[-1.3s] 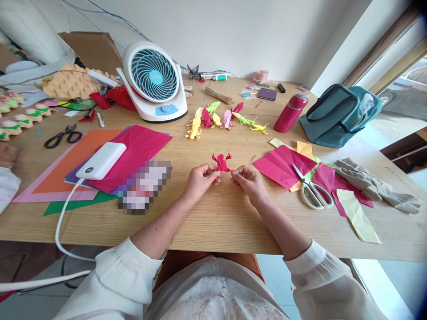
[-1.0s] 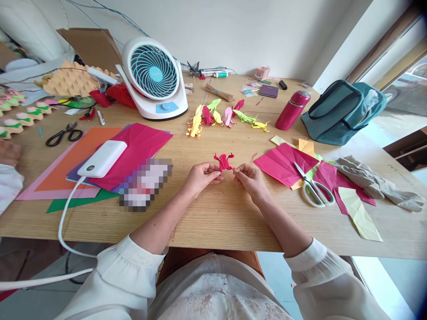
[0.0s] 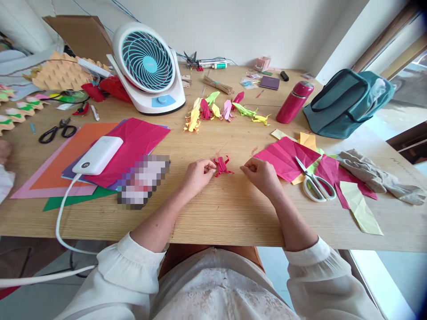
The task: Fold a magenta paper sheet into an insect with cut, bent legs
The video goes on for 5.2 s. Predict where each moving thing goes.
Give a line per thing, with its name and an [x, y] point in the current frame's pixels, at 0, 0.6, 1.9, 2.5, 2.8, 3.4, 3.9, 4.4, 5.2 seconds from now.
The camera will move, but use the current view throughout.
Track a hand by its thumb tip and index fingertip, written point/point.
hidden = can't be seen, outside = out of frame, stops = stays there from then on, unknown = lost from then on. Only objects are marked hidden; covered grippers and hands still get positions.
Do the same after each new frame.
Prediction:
magenta folded paper insect: [222, 165] [222, 165] [226, 157] [237, 157] [239, 163] [243, 165] [240, 168] [241, 165] [241, 164]
left hand: [214, 171]/[217, 170] [213, 171]/[214, 175] [223, 171]/[223, 169] [219, 174]/[226, 167] [220, 175]/[226, 167] [229, 170]/[224, 175] [226, 174]/[222, 176] [224, 171]/[223, 174] [224, 171]/[223, 173]
right hand: [241, 168]/[247, 173] [241, 167]/[243, 171] [230, 165]/[231, 161] [230, 161]/[229, 161] [225, 172]/[225, 166] [225, 168]/[229, 167] [222, 171]/[225, 174] [223, 169]/[227, 171] [225, 165]/[227, 170]

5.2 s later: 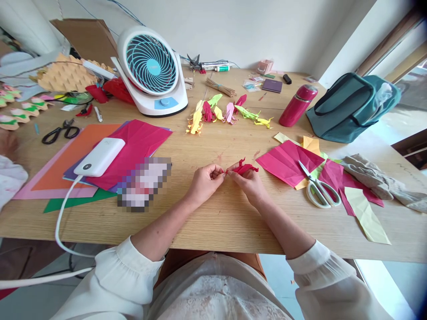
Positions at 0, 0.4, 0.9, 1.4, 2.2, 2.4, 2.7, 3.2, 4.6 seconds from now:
magenta folded paper insect: [244, 168] [244, 166] [241, 167] [241, 167] [234, 166] [235, 167] [233, 166] [225, 168] [225, 167]

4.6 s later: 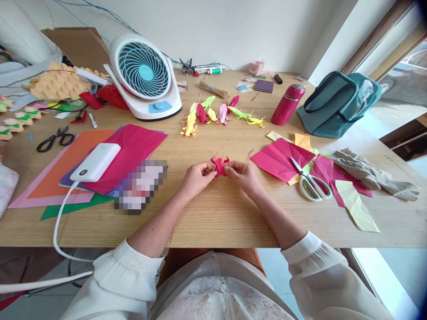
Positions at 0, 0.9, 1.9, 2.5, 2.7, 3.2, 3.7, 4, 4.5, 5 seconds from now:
left hand: [217, 173]/[217, 173] [210, 171]/[208, 175] [220, 172]/[215, 161] [224, 174]/[216, 158] [224, 174]/[216, 159] [220, 174]/[212, 153] [219, 173]/[211, 147] [219, 173]/[214, 151] [221, 173]/[221, 157] [222, 172]/[218, 158]
right hand: [223, 166]/[224, 171] [234, 169]/[232, 170] [227, 175]/[227, 178] [227, 175]/[225, 176] [226, 176]/[224, 177] [223, 172]/[224, 175] [220, 174]/[224, 178] stops

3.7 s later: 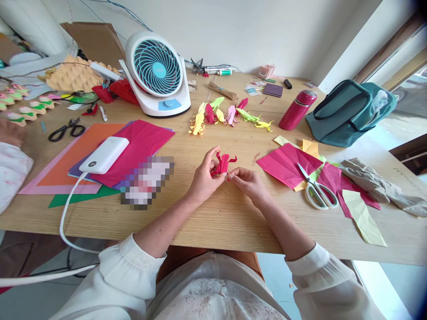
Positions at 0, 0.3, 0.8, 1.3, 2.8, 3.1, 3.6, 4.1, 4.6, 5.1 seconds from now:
magenta folded paper insect: [223, 164] [222, 164] [222, 164] [220, 164] [216, 166] [213, 163] [211, 163] [213, 164] [213, 164] [219, 161]
left hand: [226, 173]/[220, 148] [226, 174]/[222, 151] [228, 174]/[228, 158] [229, 173]/[226, 159] [226, 174]/[225, 171] [226, 170]/[221, 166] [225, 167]/[220, 167] [228, 169]/[222, 169] [230, 169]/[222, 166] [224, 166]/[218, 159]

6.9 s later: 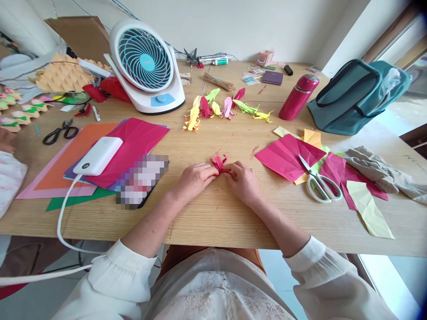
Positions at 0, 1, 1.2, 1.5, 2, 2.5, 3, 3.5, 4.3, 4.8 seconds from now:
left hand: [215, 176]/[218, 177] [214, 176]/[217, 180] [211, 175]/[216, 180] [203, 174]/[212, 175] [211, 175]/[214, 174] [213, 172]/[217, 173] [220, 174]/[218, 174] [217, 172]/[215, 172] [215, 170]/[218, 171] [211, 172]/[213, 174]
right hand: [227, 175]/[222, 171] [227, 175]/[222, 171] [228, 174]/[222, 171] [238, 164]/[233, 163] [234, 172]/[231, 169] [234, 174]/[230, 172] [233, 174]/[229, 173] [231, 174]/[229, 172] [225, 172]/[222, 168] [229, 169]/[227, 168]

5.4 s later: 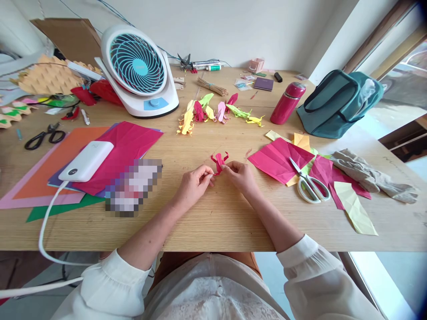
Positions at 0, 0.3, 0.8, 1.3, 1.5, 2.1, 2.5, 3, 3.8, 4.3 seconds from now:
magenta folded paper insect: [219, 162] [222, 158] [221, 158] [221, 158] [221, 159] [221, 159] [221, 160] [217, 162] [207, 162] [207, 161]
left hand: [211, 176]/[213, 177] [209, 174]/[211, 176] [215, 176]/[212, 178] [214, 172]/[211, 172] [215, 172]/[211, 169] [214, 171]/[214, 167] [212, 172]/[210, 155] [210, 168]/[211, 164] [208, 164]/[206, 167] [209, 165]/[208, 167]
right hand: [221, 166]/[224, 174] [222, 162]/[224, 169] [222, 163]/[225, 170] [221, 165]/[223, 169] [220, 164]/[223, 170] [220, 165]/[221, 170] [220, 165]/[222, 170] [216, 169]/[218, 173] [213, 173]/[217, 174] [214, 172]/[220, 167]

